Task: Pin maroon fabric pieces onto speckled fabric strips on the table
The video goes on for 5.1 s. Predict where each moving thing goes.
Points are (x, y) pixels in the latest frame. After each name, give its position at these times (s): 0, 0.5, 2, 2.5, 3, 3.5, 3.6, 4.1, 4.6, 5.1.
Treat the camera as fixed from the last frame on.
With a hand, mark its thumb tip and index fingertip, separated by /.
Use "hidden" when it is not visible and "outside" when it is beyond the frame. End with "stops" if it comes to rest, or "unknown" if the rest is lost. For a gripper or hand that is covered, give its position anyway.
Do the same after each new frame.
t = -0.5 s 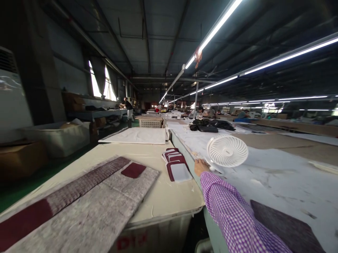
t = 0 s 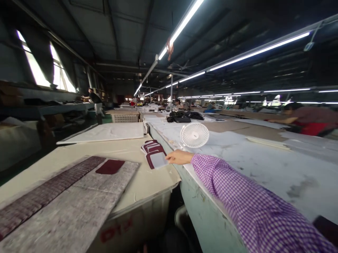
maroon fabric piece: (327, 228) (233, 199) (247, 211) (288, 169) hidden hidden hidden hidden hidden hidden
maroon fabric piece: hidden hidden hidden (244, 203) outside outside outside outside outside outside
right hand: (169, 162)/(167, 161) (225, 227)/(218, 200) (243, 195)/(242, 198) (301, 171)/(288, 169) (288, 240)/(258, 193) outside/(275, 212) outside/(282, 218) (304, 237)/(280, 220) (303, 233)/(286, 229) (298, 233)/(291, 234)

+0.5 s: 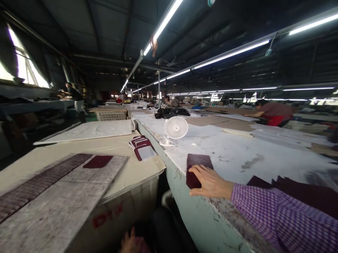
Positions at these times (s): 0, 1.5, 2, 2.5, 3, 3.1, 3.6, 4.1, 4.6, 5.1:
maroon fabric piece: (199, 171) (206, 176) (234, 145) hidden hidden hidden hidden hidden hidden hidden
maroon fabric piece: hidden hidden (207, 173) (215, 199) (227, 205) (229, 203) (229, 208) stops
left hand: (139, 235)/(135, 225) (202, 176)/(200, 177) (205, 173)/(201, 174) (205, 188)/(202, 177) (204, 184)/(207, 182) (203, 171)/(211, 178) (221, 183)/(225, 184) (225, 184)/(227, 187) (227, 184)/(228, 187) (223, 185)/(227, 187)
right hand: (192, 189)/(189, 173) (207, 168)/(207, 170) (236, 144)/(232, 144) (222, 184)/(213, 162) (237, 190)/(220, 172) (242, 193)/(223, 175) (239, 188)/(229, 181) (240, 186)/(232, 186) (238, 186)/(234, 188) (238, 186)/(236, 188)

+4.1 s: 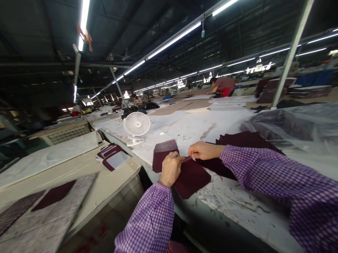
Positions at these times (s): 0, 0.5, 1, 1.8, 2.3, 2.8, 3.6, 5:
maroon fabric piece: (191, 178) (191, 178) (190, 178) (192, 177) (189, 177) (189, 178) (189, 177) (208, 146)
left hand: (182, 159)/(186, 160) (183, 158)/(186, 160) (182, 160)/(185, 160) (181, 161)/(185, 165) (170, 165)/(173, 167) (169, 166)/(173, 169) (164, 168)/(168, 169) (167, 161)/(169, 162)
right hand: (195, 155)/(190, 157) (193, 156)/(192, 158) (193, 155)/(192, 158) (194, 153)/(186, 155) (192, 160)/(186, 163) (189, 164)/(175, 165) (185, 163)/(170, 168) (234, 122)/(232, 123)

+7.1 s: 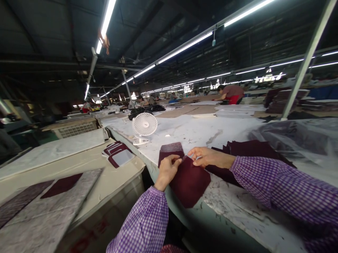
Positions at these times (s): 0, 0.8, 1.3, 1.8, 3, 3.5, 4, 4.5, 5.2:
maroon fabric piece: (218, 171) (218, 171) (218, 171) (218, 171) (218, 171) (212, 166) (248, 159) hidden hidden
left hand: (180, 159)/(180, 157) (187, 162)/(190, 163) (187, 162)/(190, 166) (187, 163)/(190, 165) (184, 163)/(187, 166) (184, 163)/(188, 165) (184, 163)/(188, 165) (180, 165)/(183, 165) (172, 167)/(175, 170)
right hand: (194, 163)/(188, 156) (196, 158)/(192, 161) (194, 162)/(192, 164) (193, 162)/(189, 165) (217, 141)/(219, 145) (211, 159)/(208, 154) (236, 138)/(238, 135) (193, 164)/(185, 165) (192, 166)/(178, 167)

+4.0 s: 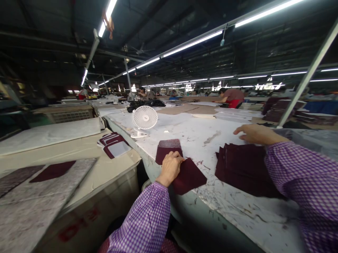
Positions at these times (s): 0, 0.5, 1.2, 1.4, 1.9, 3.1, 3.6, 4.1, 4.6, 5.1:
maroon fabric piece: (189, 176) (187, 177) (186, 177) (186, 177) (185, 176) (231, 147) hidden hidden hidden hidden
maroon fabric piece: (168, 148) (168, 148) (168, 148) (168, 148) (168, 148) (168, 148) (172, 152) (146, 139) (142, 152) (191, 196)
left hand: (182, 159)/(185, 162) (178, 161)/(181, 161) (170, 163)/(173, 165) (167, 163)/(169, 165) (163, 165)/(166, 165) (167, 162)/(168, 160) (170, 155)/(169, 155) (139, 145)/(142, 145) (135, 143)/(136, 146) (180, 184)/(184, 185)
right hand: (235, 140)/(237, 137) (191, 161)/(182, 161) (190, 163)/(175, 163) (187, 163)/(172, 163) (186, 162)/(171, 163) (229, 140)/(223, 138) (193, 150)/(191, 154) (176, 154)/(175, 155) (174, 148)/(177, 161) (172, 158)/(171, 162)

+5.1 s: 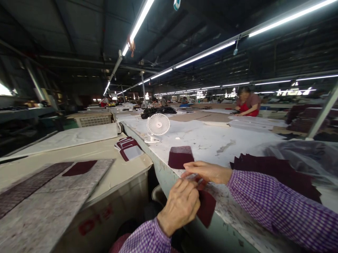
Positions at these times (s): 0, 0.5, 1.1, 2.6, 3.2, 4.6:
maroon fabric piece: (203, 204) (166, 168) (191, 181) (199, 185) stops
left hand: (193, 190)/(196, 191) (157, 159)/(158, 162) (175, 164)/(175, 160) (196, 167)/(200, 170) (191, 168)/(194, 170) (173, 168)/(178, 170)
right hand: (185, 164)/(183, 168) (183, 167)/(180, 204) (192, 173)/(188, 167) (205, 168)/(204, 170) (205, 171)/(197, 172) (194, 169)/(180, 169)

